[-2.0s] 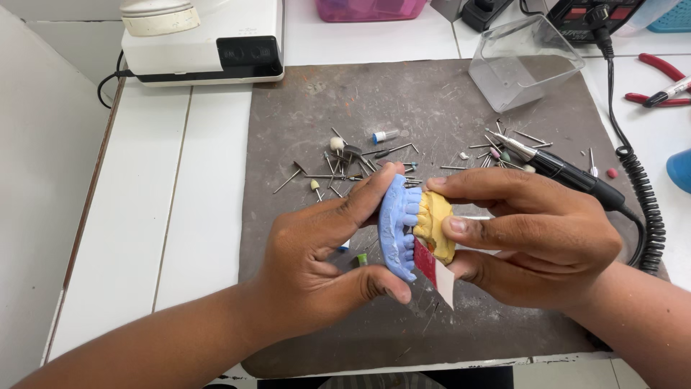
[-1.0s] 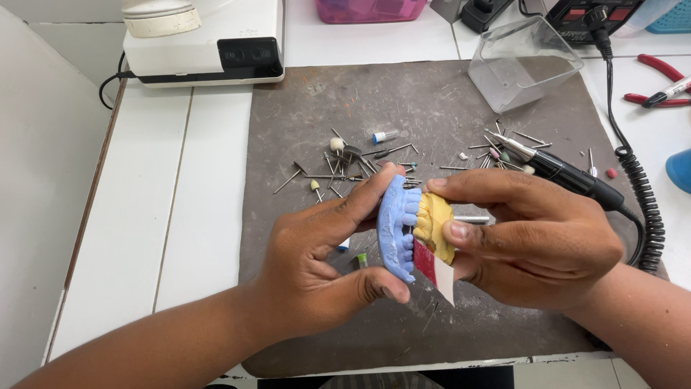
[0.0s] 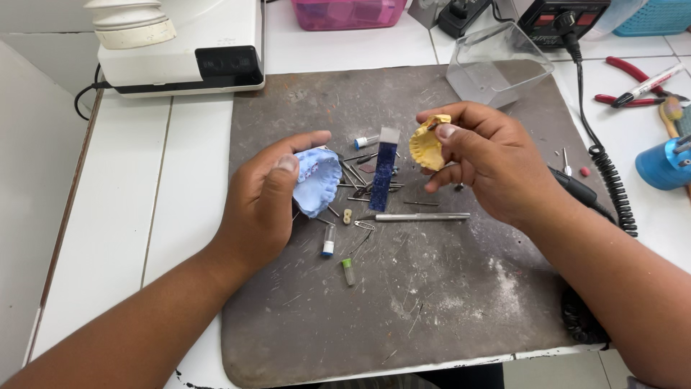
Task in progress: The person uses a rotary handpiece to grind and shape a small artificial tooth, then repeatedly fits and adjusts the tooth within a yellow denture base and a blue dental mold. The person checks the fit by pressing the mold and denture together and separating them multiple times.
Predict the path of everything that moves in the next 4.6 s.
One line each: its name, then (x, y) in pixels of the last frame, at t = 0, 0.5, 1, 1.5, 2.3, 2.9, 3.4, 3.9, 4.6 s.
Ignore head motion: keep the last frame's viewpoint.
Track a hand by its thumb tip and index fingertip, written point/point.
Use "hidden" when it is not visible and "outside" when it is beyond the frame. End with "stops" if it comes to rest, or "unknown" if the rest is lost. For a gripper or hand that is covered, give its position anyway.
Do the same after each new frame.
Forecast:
blue dental mold: (316, 182) (323, 202) (311, 198) (298, 180) stops
yellow denture base: (428, 145) (422, 175) (439, 173) stops
small artificial tooth: (348, 217) (348, 217) (344, 211) (383, 229) (378, 229) (375, 225) (375, 228) (368, 220) (285, 146)
black and silver rotary handpiece: (572, 187) (572, 187) (572, 187) (572, 187) (572, 187) (572, 187) (553, 181) (544, 178) (542, 124)
left hand: (289, 160)/(325, 144) (304, 151)/(318, 165) (304, 156)/(290, 163) (370, 240)/(371, 221) (375, 246)/(371, 221) (372, 246)/(366, 219) (375, 242)/(365, 223) (375, 235)/(356, 215) (295, 162)/(285, 147)
right hand: (443, 124)/(418, 119) (402, 179)/(390, 161) (363, 218)/(352, 207) (398, 222)/(382, 232) (389, 221)/(380, 230) (387, 212)/(385, 228) (434, 171)/(433, 157) (512, 186)/(514, 153) (528, 140)/(521, 122)

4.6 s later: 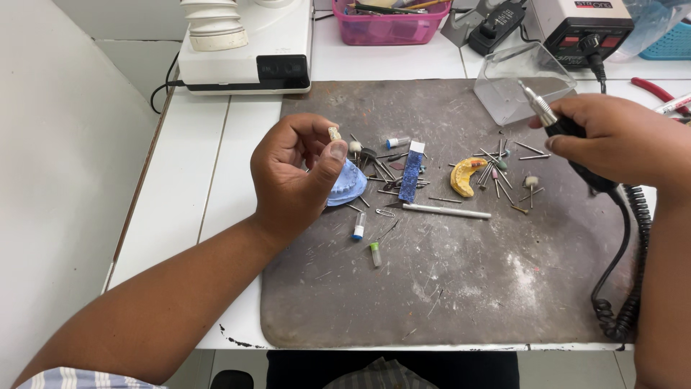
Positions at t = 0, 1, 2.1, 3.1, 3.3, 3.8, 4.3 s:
small artificial tooth: (335, 135) (407, 222) (411, 235) stops
black and silver rotary handpiece: (565, 132) (468, 201) (451, 219) (450, 220) (449, 219) (449, 222) (452, 216)
left hand: (342, 148)/(334, 137) (407, 231)/(397, 208) (407, 247)/(402, 225) stops
right hand: (551, 146)/(544, 131) (432, 227)/(476, 199) (414, 251)/(474, 219) stops

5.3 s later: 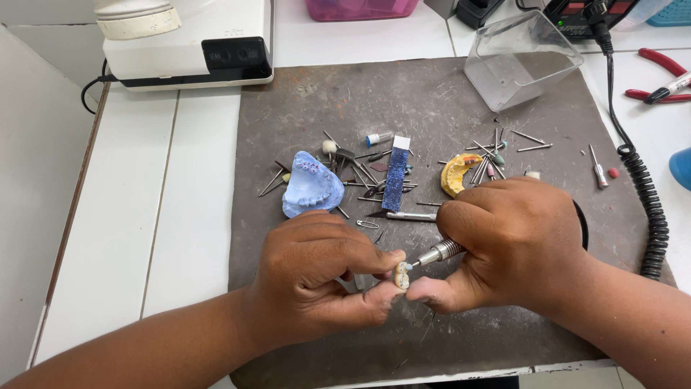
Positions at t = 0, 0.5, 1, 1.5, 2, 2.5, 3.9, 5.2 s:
left hand: (395, 292)/(392, 268) (394, 305)/(396, 271) (396, 296)/(402, 262) (400, 296)/(396, 267) (399, 294)/(395, 268) (399, 292)/(395, 264) (394, 286)/(403, 255) (390, 281)/(401, 267)
right hand: (404, 290)/(473, 244) (404, 285)/(477, 242) (403, 278)/(482, 240) stops

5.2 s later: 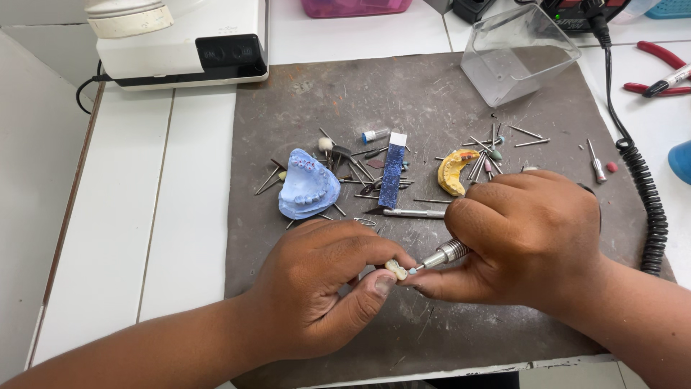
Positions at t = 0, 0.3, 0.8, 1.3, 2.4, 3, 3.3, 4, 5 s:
left hand: (389, 281)/(400, 266) (384, 279)/(390, 266) (386, 281)/(390, 265) (385, 279)/(391, 266) (391, 272)/(397, 257) (386, 271)/(394, 257) (380, 271)/(391, 255) (391, 268)/(396, 257) (385, 273)/(394, 269)
right hand: (403, 276)/(483, 242) (396, 275)/(487, 244) (397, 275)/(474, 240) (400, 274)/(473, 238) (397, 271)/(488, 241) (395, 264)/(484, 240) (398, 262)/(482, 236) (397, 268)/(491, 238) (394, 282)/(477, 240)

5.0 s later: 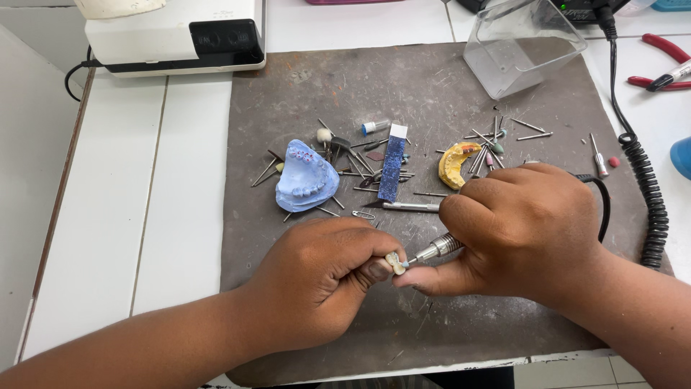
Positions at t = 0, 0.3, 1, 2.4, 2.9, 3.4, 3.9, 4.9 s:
left hand: (385, 268)/(395, 264) (388, 271)/(393, 266) (390, 267)/(391, 264) (391, 272)/(393, 261) (390, 287)/(393, 265) stops
right hand: (395, 277)/(479, 236) (396, 280)/(478, 237) (395, 275)/(482, 236) (399, 268)/(488, 233) (404, 266)/(494, 235) (404, 266)/(494, 240) (405, 268)/(488, 236) (406, 260)/(487, 225)

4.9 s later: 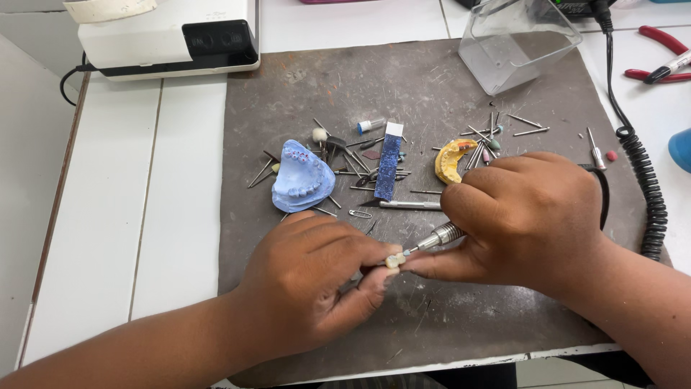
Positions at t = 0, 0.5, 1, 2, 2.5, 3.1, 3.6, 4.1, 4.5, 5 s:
small artificial tooth: (395, 260) (393, 244) (400, 252) (399, 263) (399, 262) (400, 261) (399, 259) stops
black and silver rotary handpiece: (447, 232) (468, 275) (466, 293) (447, 239) (448, 234) stops
left hand: (386, 281)/(391, 255) (385, 256)/(394, 232) (392, 262)/(397, 250) (397, 268)/(394, 271) (398, 267)/(396, 268) (398, 265)/(396, 267) (394, 265)/(392, 268) (396, 265)/(392, 265) (397, 264)/(392, 261) (395, 263)/(391, 257)
right hand: (403, 259)/(482, 222) (414, 249)/(421, 221) (407, 268)/(426, 248) (403, 271)/(462, 228) (403, 269)/(465, 224) (402, 269)/(466, 224) (403, 268)/(470, 226) (402, 266)/(463, 219) (403, 267)/(467, 225) (402, 262)/(469, 226)

